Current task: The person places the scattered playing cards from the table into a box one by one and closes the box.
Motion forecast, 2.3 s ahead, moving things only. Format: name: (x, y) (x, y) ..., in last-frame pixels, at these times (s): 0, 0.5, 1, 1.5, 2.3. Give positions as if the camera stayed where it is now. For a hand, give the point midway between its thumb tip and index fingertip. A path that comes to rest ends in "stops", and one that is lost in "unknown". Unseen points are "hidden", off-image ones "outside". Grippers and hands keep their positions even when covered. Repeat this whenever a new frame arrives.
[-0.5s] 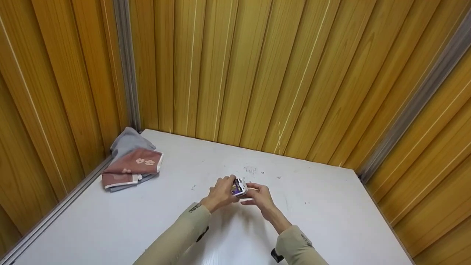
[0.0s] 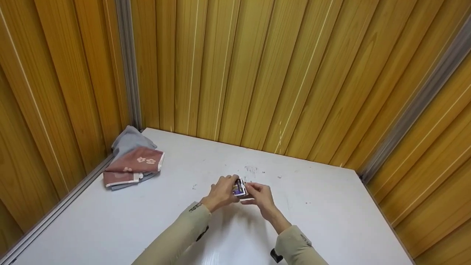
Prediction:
left hand: (243, 193) (244, 192) (245, 192) (245, 194) (245, 205)
right hand: (248, 188) (249, 189) (249, 187) (250, 193) (270, 194)

